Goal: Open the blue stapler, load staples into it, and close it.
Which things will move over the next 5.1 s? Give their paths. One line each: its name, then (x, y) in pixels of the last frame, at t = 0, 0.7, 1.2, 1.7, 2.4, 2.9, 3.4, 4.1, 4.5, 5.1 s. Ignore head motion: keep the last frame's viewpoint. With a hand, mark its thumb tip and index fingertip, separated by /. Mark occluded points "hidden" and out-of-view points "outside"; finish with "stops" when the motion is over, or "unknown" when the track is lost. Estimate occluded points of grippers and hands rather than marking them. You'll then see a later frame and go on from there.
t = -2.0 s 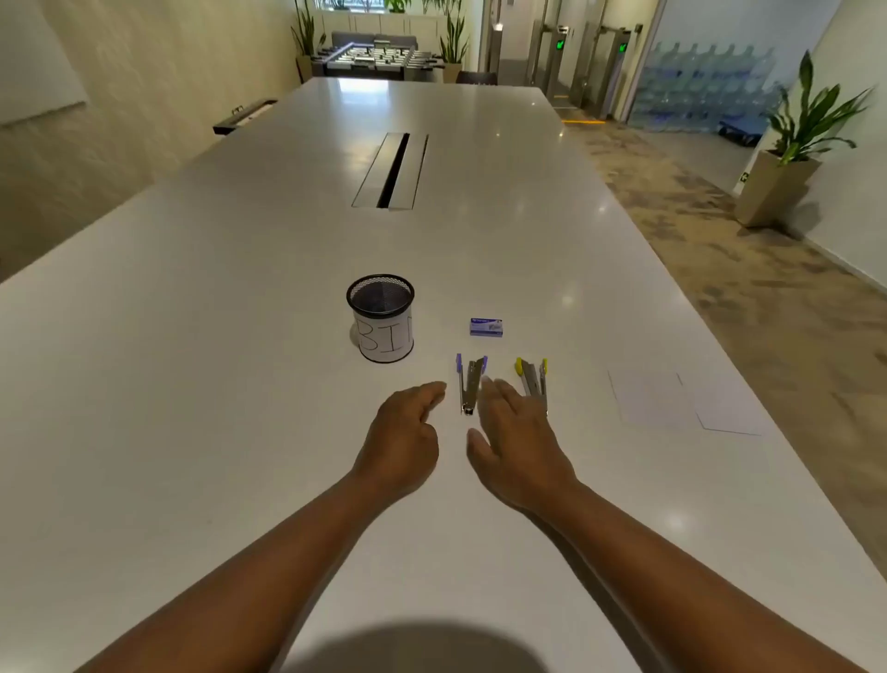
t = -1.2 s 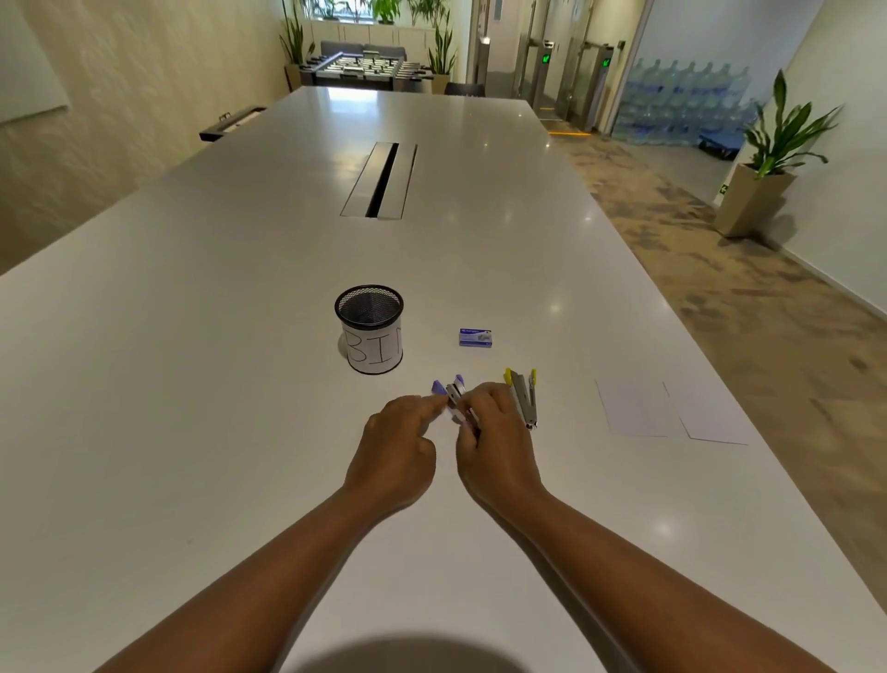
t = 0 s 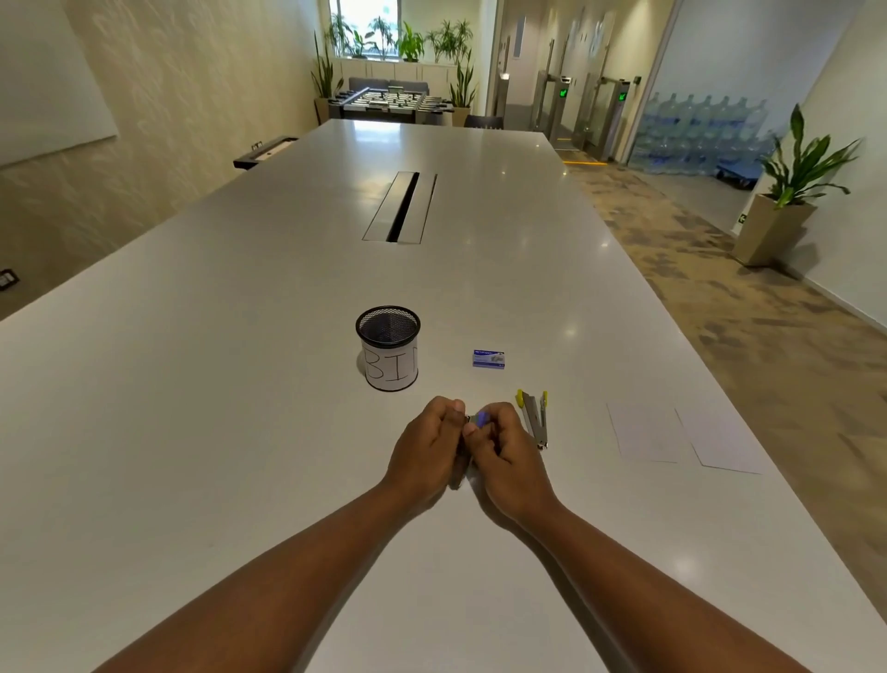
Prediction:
blue stapler: (470, 429) (457, 445) (466, 445) (464, 454) (472, 469) stops
left hand: (462, 403)/(466, 428) (424, 384)/(432, 407) (421, 393)/(435, 395) (444, 393)/(446, 419) (455, 408)/(470, 395) (460, 411)/(472, 405) (464, 407)/(472, 405) (483, 420)/(476, 404) (472, 405)/(474, 400) (477, 360)/(474, 342)
right hand: (470, 424)/(473, 429) (490, 420)/(490, 425) (480, 458)/(492, 466) (479, 469)/(471, 441) (461, 466)/(471, 408) (462, 477)/(467, 409) (462, 472)/(472, 430) (466, 467)/(481, 446) (467, 458)/(480, 435) (524, 363)/(522, 358)

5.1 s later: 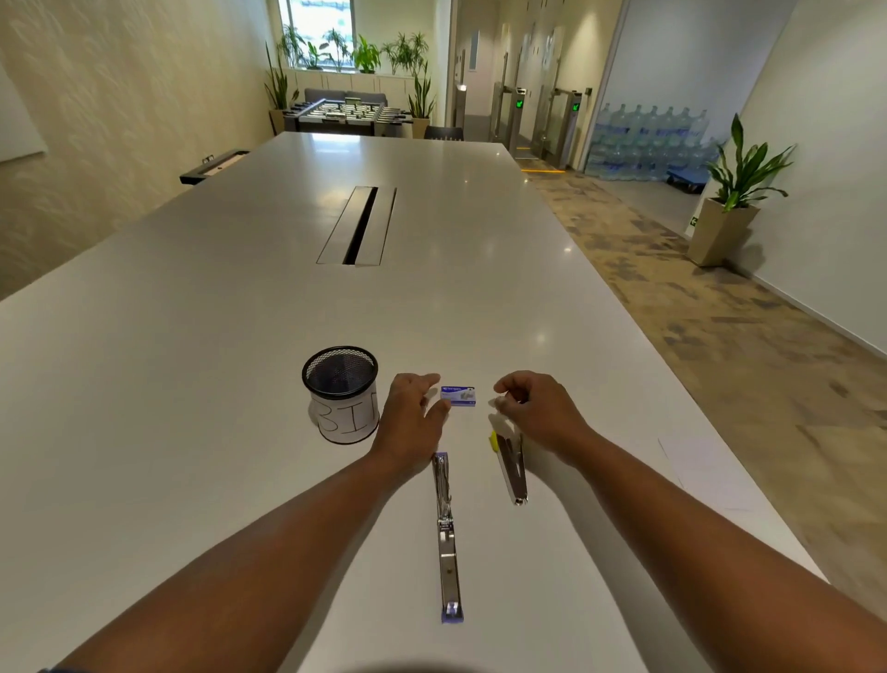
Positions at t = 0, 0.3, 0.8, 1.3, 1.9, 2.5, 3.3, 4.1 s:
left hand: (445, 400)/(441, 379) (469, 407)/(456, 376) (461, 408)/(456, 390) stops
right hand: (497, 401)/(494, 395) (481, 407)/(481, 386) (474, 411)/(472, 398) (498, 399)/(484, 397) (478, 398)/(475, 399) (477, 407)/(480, 401) (489, 408)/(481, 407) (476, 402)/(483, 402)

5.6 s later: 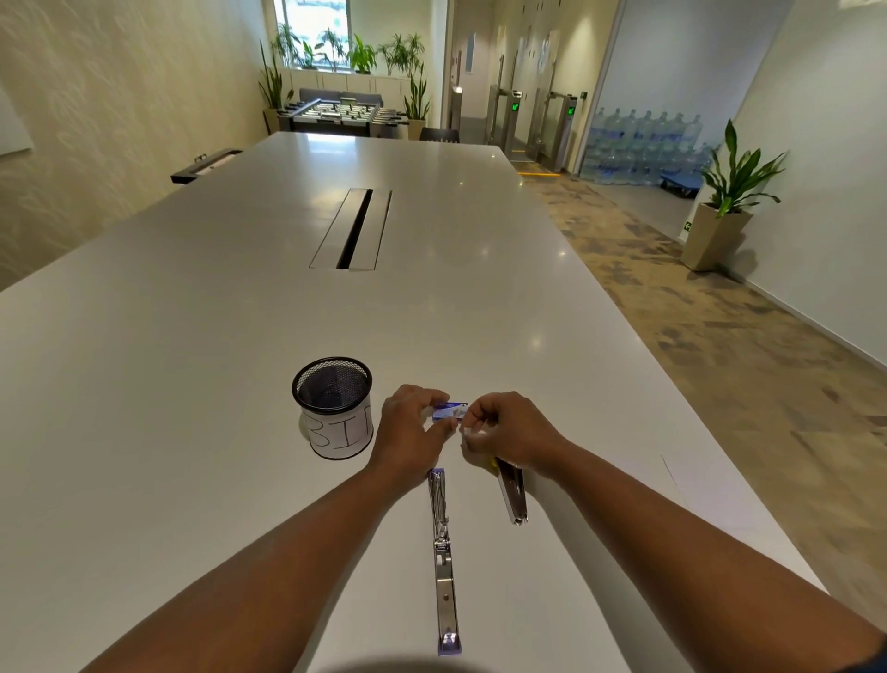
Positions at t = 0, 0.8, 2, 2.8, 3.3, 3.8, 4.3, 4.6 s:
left hand: (453, 423)/(452, 402) (434, 467)/(442, 466) (433, 490)/(444, 494) (436, 507)/(434, 476) (436, 481)/(436, 477) (435, 480)/(435, 479) (429, 477)/(433, 481) (438, 491)/(442, 485)
right hand: (470, 446)/(467, 436) (453, 510)/(456, 514) (433, 540)/(454, 546) (433, 538)/(454, 547) (435, 539)/(457, 549) (442, 536)/(440, 515) (422, 542)/(438, 510) (426, 555)/(443, 477)

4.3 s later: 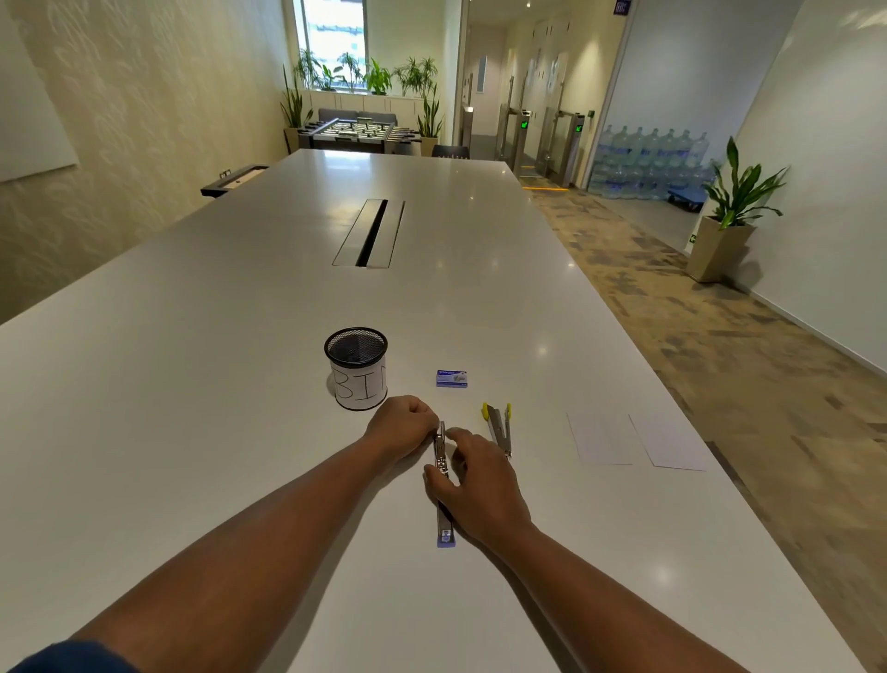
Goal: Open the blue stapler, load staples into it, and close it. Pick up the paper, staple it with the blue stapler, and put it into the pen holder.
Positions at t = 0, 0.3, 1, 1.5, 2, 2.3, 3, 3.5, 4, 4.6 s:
blue stapler: (442, 480) (445, 480) (446, 468) (438, 443) (444, 433) (443, 438) (436, 459) (437, 466) (442, 462) (609, 445)
left hand: (432, 423)/(436, 426) (439, 432)/(443, 428) (436, 428)/(438, 419) (411, 404)/(413, 397) (438, 429)/(440, 412) (427, 407)/(451, 414) (434, 409)/(432, 446) (432, 416)/(423, 449) (432, 415)/(440, 438) (539, 445)/(545, 460)
right hand: (425, 463)/(439, 444) (429, 474)/(444, 419) (438, 472)/(450, 439) (450, 476)/(453, 453) (443, 449)/(442, 437) (437, 449)/(441, 408) (421, 462)/(438, 470) (424, 462)/(435, 457) (424, 466)/(442, 460) (599, 455)/(613, 461)

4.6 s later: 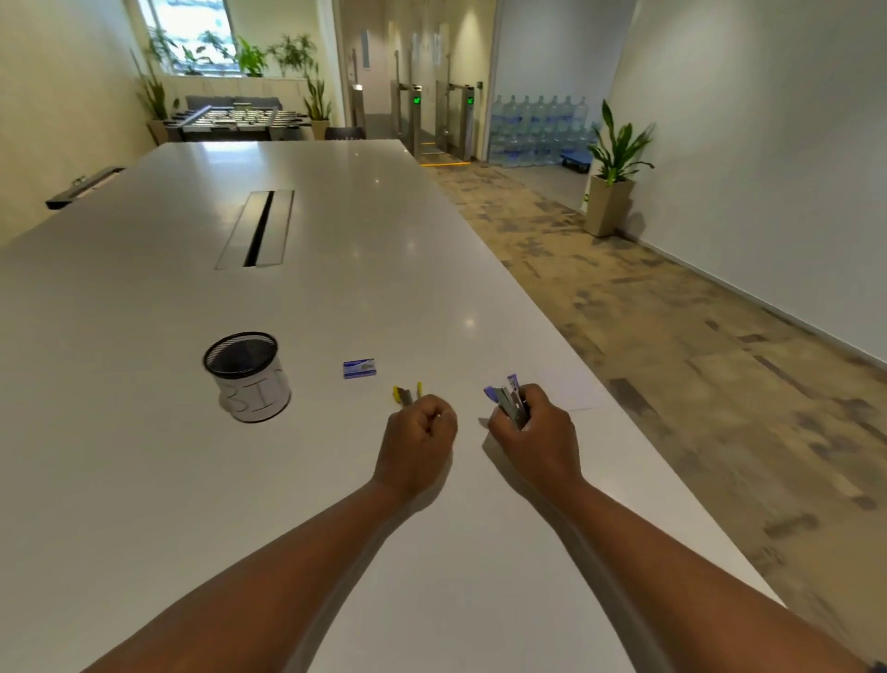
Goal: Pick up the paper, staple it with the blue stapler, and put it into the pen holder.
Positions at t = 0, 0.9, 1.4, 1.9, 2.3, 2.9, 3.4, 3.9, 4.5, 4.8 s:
blue stapler: (509, 401) (559, 389) (485, 379) (403, 386) (385, 399) (412, 381) (400, 391) (406, 381) (403, 387) (407, 390)
small white paper sheet: (478, 400) (517, 400) (410, 395) (328, 446) (316, 465) (344, 447) (334, 448) (324, 447) (320, 453) (319, 462)
left hand: (444, 416)/(451, 429) (504, 403)/(500, 380) (436, 411)/(423, 365) (348, 407)/(344, 411) (319, 409)/(347, 410) (340, 419)/(358, 416) (351, 409)/(347, 412) (354, 404)/(343, 408) (355, 408)/(344, 411) (357, 411)/(342, 417)
right hand: (501, 413)/(515, 416) (543, 400)/(548, 407) (442, 385)/(441, 381) (378, 410)/(372, 403) (383, 412)/(362, 413) (399, 407)/(373, 400) (361, 411)/(365, 415) (370, 400)/(382, 400) (367, 406)/(363, 403) (365, 408)/(362, 409)

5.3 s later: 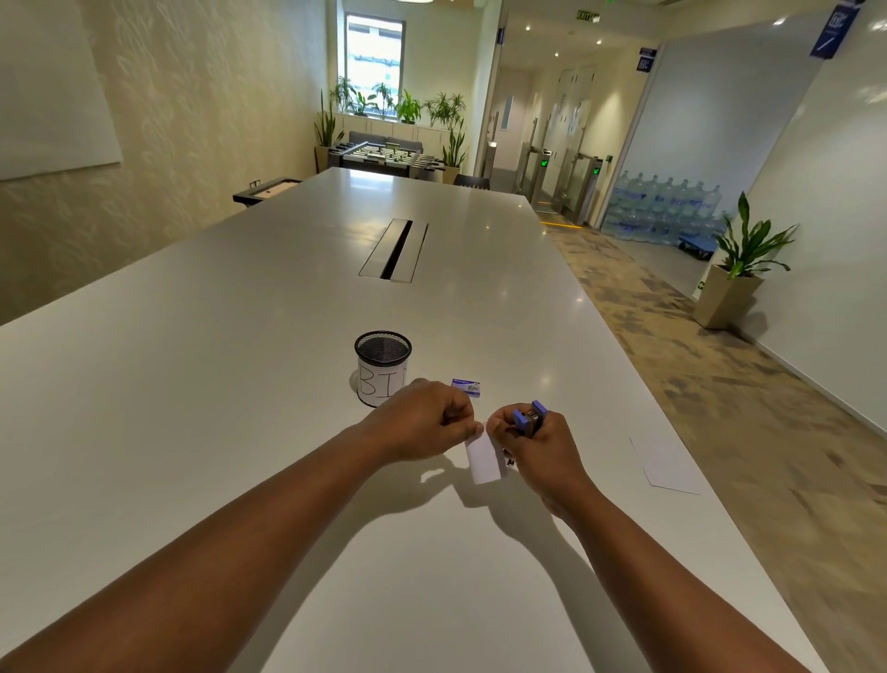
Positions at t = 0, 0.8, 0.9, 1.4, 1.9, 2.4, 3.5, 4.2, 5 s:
blue stapler: (529, 419) (536, 414) (538, 413) (536, 416) (544, 413) (550, 412) (502, 429) (485, 441) (480, 448)
small white paper sheet: (482, 455) (483, 442) (482, 439) (478, 436) (484, 437) (493, 433) (470, 392) (484, 406) (478, 418)
left hand: (479, 426)/(460, 430) (478, 429)/(468, 409) (477, 422)/(471, 410) (470, 399)/(473, 418) (474, 418)/(479, 434) (479, 442)/(473, 451) (448, 389)/(455, 386) (463, 395)/(471, 394) (457, 404)/(465, 403)
right hand: (494, 423)/(491, 429) (497, 418)/(494, 428) (498, 417)/(494, 426) (495, 417)/(492, 423) (506, 415)/(509, 433) (514, 411)/(511, 424) (470, 430)/(490, 429) (471, 411)/(472, 403) (464, 418)/(464, 414)

